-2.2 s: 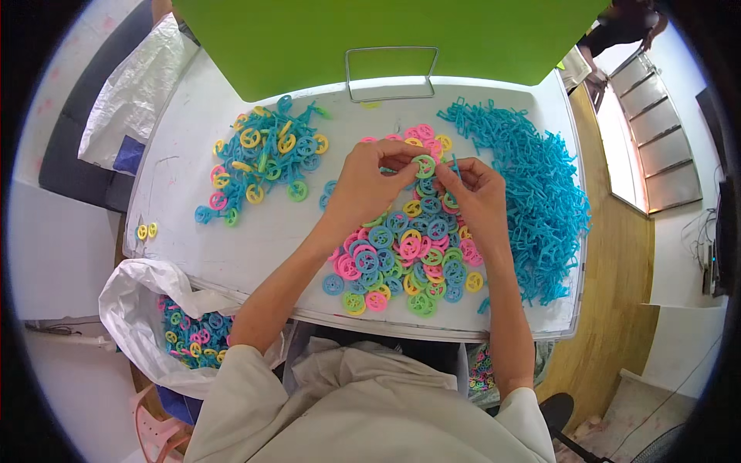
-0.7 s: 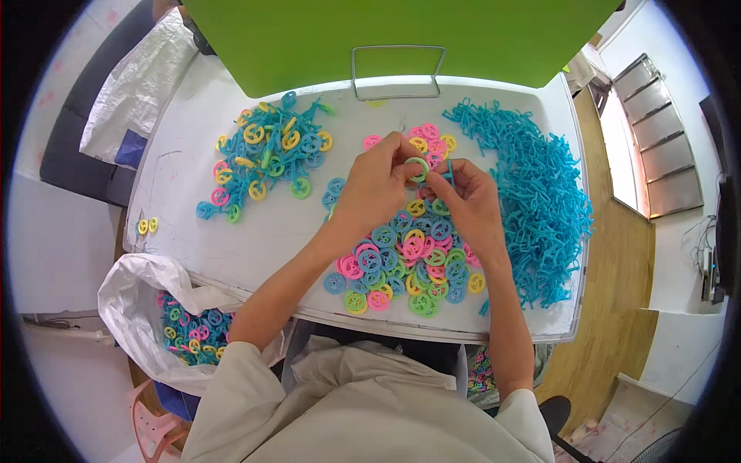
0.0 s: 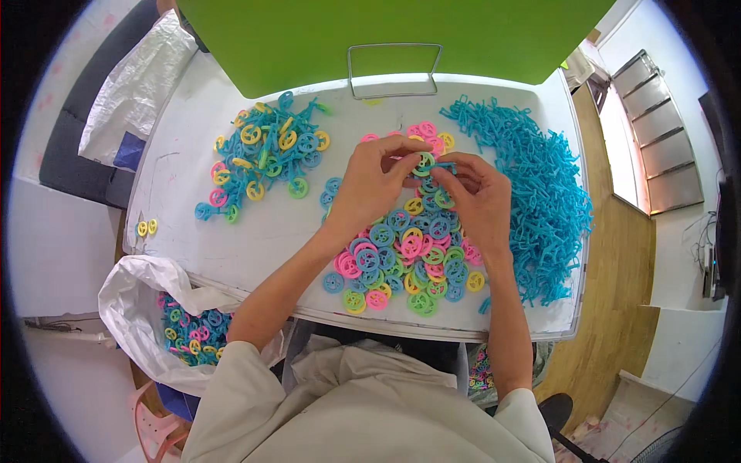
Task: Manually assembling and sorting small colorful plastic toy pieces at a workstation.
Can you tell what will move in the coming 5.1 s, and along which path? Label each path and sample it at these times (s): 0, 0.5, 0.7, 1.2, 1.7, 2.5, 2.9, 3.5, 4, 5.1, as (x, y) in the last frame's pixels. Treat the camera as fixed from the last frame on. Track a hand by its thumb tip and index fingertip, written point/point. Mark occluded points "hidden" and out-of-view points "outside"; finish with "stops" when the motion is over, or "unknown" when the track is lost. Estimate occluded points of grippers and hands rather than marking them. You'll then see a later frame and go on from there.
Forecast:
green plastic wheel: (424, 163) (430, 160) (427, 159) (426, 156) (417, 146) hidden hidden hidden hidden hidden
yellow plastic wheel: hidden hidden hidden hidden hidden hidden (499, 163) (469, 175) hidden hidden
green plastic wheel: hidden hidden hidden hidden hidden hidden hidden (404, 151) (411, 163) (419, 163)
left hand: (419, 157)/(429, 149) (424, 155)/(432, 145) (422, 156)/(430, 144) (418, 150)/(425, 140) (409, 140)/(420, 131) (334, 127)/(340, 112) (393, 175)/(389, 163) (413, 152)/(413, 146) (421, 162)/(416, 156) (420, 160)/(418, 158)
right hand: (438, 172)/(441, 158) (443, 163)/(439, 160) (442, 162)/(441, 158) (441, 161)/(442, 156) (443, 166)/(443, 145) (488, 193)/(483, 170) (507, 168)/(511, 162) (493, 165)/(495, 153) (499, 192)/(498, 168) (442, 183)/(440, 171)

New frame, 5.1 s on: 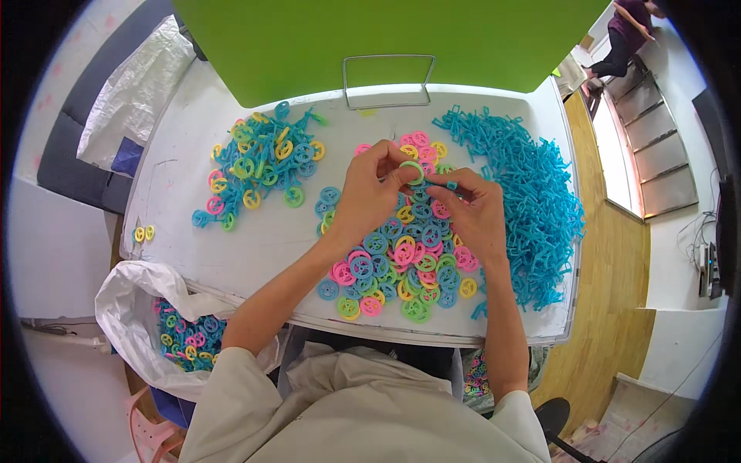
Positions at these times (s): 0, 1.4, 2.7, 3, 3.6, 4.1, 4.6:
green plastic wheel: (411, 172) (423, 175) (441, 190) (444, 183) (450, 170) (470, 191) hidden
teal plastic toy frame: (449, 185) (440, 171) (447, 165) (434, 172) (471, 162) (457, 172) (452, 172)
left hand: (412, 169)/(410, 167) (416, 170)/(422, 158) (428, 182)/(433, 170) (430, 187)/(432, 174) (416, 191)/(417, 168) (406, 201)/(418, 182) (419, 179)/(424, 158)
right hand: (434, 191)/(432, 180) (434, 176)/(435, 170) (463, 162)/(459, 148) (440, 170)/(436, 159) (459, 172)/(454, 160) (446, 175)/(446, 167) (439, 178)/(442, 169)

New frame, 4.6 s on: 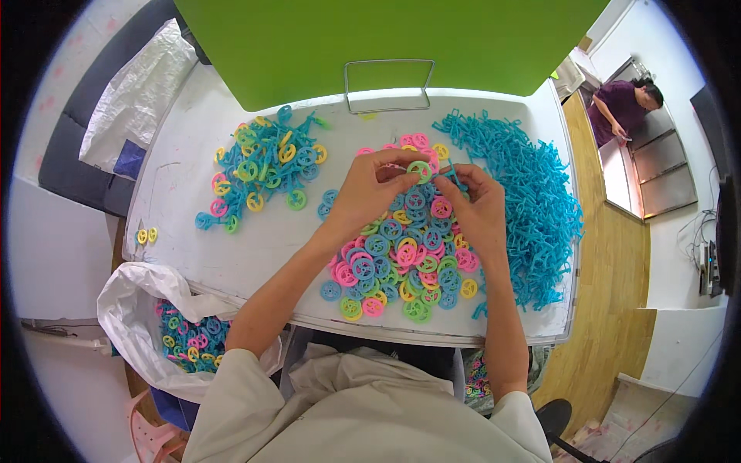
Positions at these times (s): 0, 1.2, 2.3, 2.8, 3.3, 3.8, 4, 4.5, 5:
left hand: (420, 181)/(424, 161) (411, 181)/(411, 174) (420, 174)/(426, 158) (418, 175)/(422, 164) (416, 173)/(421, 162) (253, 126)/(259, 117) (234, 134)/(238, 117) (390, 170)/(394, 156) (407, 160)/(407, 158)
right hand: (438, 181)/(442, 172) (429, 188)/(434, 181) (435, 180)/(436, 169) (433, 181)/(440, 173) (433, 180)/(438, 169) (504, 185)/(505, 163) (493, 197)/(490, 173) (496, 193)/(491, 182) (510, 169)/(513, 153)

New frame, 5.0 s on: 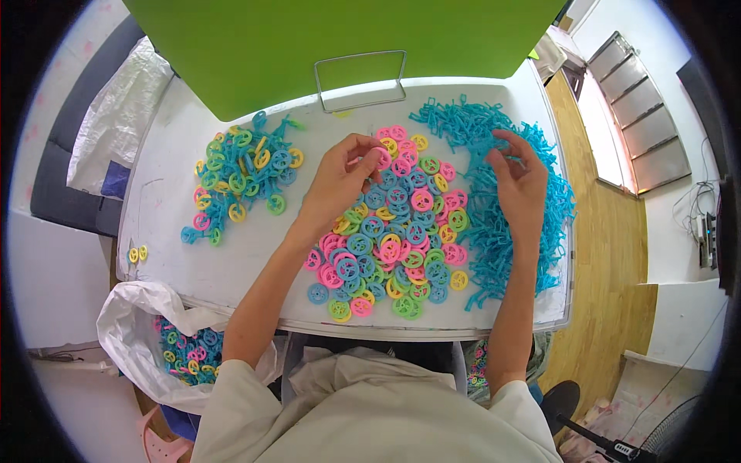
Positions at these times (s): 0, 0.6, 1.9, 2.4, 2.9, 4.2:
pink plastic wheel: (380, 159) (391, 168) (392, 167) (397, 163) (404, 165) hidden
teal plastic toy frame: (491, 145) (421, 161) (421, 176) (419, 172) (421, 176) (436, 166)
left hand: (382, 155)/(383, 153) (396, 161)/(398, 159) (391, 161)/(397, 165) (391, 158)/(398, 151) (394, 168)/(397, 159) (395, 161)/(398, 160)
right hand: (491, 154)/(493, 138) (416, 174)/(420, 159) (405, 179)/(406, 173) (407, 180)/(410, 167) (410, 178)/(415, 168) (425, 179)/(427, 168)

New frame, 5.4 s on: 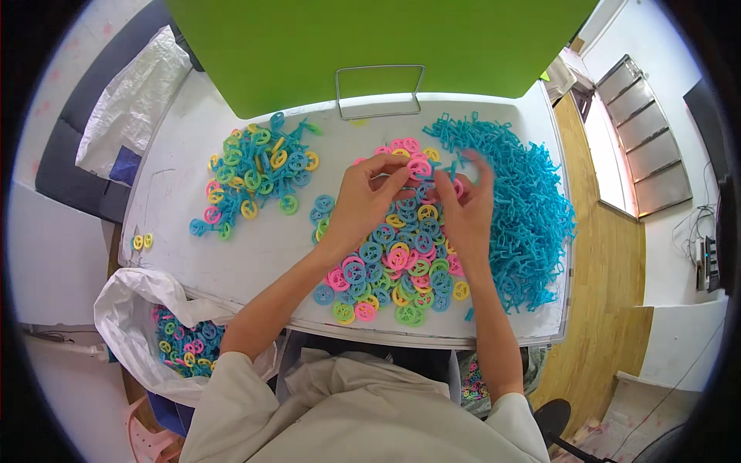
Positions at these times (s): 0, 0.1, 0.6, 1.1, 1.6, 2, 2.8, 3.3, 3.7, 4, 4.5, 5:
pink plastic wheel: (456, 188) (451, 195) (451, 198) (451, 202) (452, 198) (289, 145) hidden hidden hidden hidden hidden hidden
teal plastic toy frame: (446, 170) (444, 175) (436, 178) (438, 181) (445, 182) (289, 128) hidden hidden hidden hidden hidden hidden
pink plastic wheel: (418, 169) (417, 170) (417, 174) (416, 176) (419, 173) (265, 114) hidden hidden hidden hidden hidden hidden
pink plastic wheel: hidden hidden hidden hidden hidden hidden (363, 165) (413, 179) (407, 178) (401, 176) (408, 181) (413, 176)
teal plastic toy frame: hidden hidden hidden hidden hidden hidden (481, 164) (434, 181) stops
left hand: (407, 170)/(414, 161) (409, 170)/(416, 157) (407, 176)/(410, 165) (408, 175)/(412, 168) (416, 178)/(421, 163) (267, 116)/(276, 95) (364, 169)/(366, 154) (409, 170)/(416, 174) (407, 172)/(411, 172) (401, 173)/(403, 174) (400, 178)/(406, 172) (406, 171)/(413, 163)
right hand: (437, 175)/(439, 167) (431, 182)/(440, 163) (423, 188)/(430, 169) (424, 187)/(436, 168) (427, 190)/(437, 167) (503, 187)/(510, 165) (489, 165)/(488, 153) (430, 186)/(432, 166) (424, 188)/(423, 175) (419, 189)/(418, 181) (421, 186)/(417, 179) (423, 186)/(424, 175)

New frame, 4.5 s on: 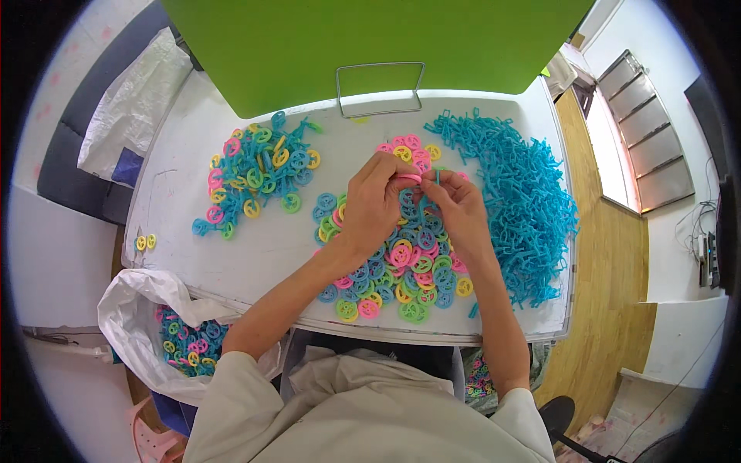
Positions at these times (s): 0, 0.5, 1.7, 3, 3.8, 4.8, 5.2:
teal plastic toy frame: (437, 177) (433, 175) (444, 162) (433, 188) (436, 175) (385, 135) hidden
pink plastic wheel: hidden hidden hidden (406, 186) (417, 176) (357, 140) hidden
left hand: (401, 175)/(407, 170) (407, 168)/(414, 160) (402, 173)/(404, 155) (408, 185)/(414, 178) (411, 173)/(416, 166) (360, 141)/(366, 129) (237, 130)/(243, 116)
right hand: (422, 183)/(418, 176) (424, 183)/(425, 172) (444, 175)/(440, 156) (427, 199)/(426, 190) (426, 186)/(433, 168) (496, 186)/(507, 172) (500, 175)/(511, 169)

